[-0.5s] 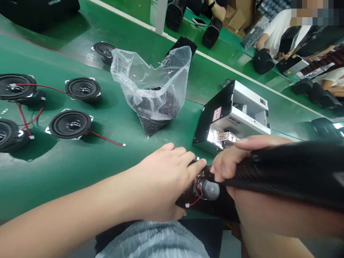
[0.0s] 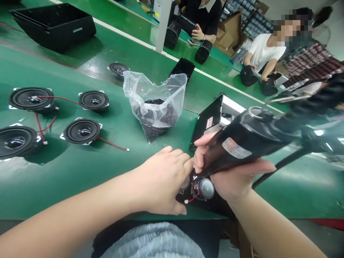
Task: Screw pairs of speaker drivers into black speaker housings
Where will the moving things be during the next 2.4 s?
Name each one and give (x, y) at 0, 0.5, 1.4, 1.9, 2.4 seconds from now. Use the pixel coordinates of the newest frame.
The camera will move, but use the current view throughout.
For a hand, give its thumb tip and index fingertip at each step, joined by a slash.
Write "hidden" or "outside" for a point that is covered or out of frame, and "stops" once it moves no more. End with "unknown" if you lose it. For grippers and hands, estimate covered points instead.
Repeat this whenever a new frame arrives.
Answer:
black electric screwdriver: (242, 142) (300, 151) outside hidden hidden
left hand: (185, 212)/(189, 174) (198, 203)/(204, 166) (189, 173)/(188, 178) (186, 172)/(186, 175) (194, 175)/(190, 177)
right hand: (274, 169)/(197, 144) outside/(240, 139) outside unknown

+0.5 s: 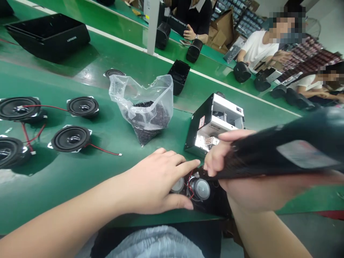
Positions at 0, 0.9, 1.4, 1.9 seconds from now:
black electric screwdriver: (279, 150) outside hidden hidden
left hand: (192, 206)/(197, 167) (184, 174)/(183, 180) (182, 174)/(182, 177) (190, 176)/(186, 179)
right hand: (342, 169)/(224, 139) outside unknown

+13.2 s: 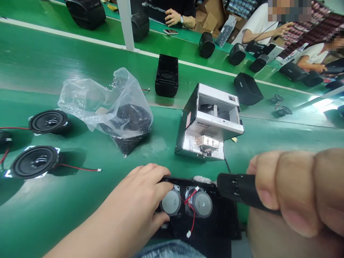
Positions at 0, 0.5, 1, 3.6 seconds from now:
black electric screwdriver: hidden (290, 205) (257, 191) (294, 206)

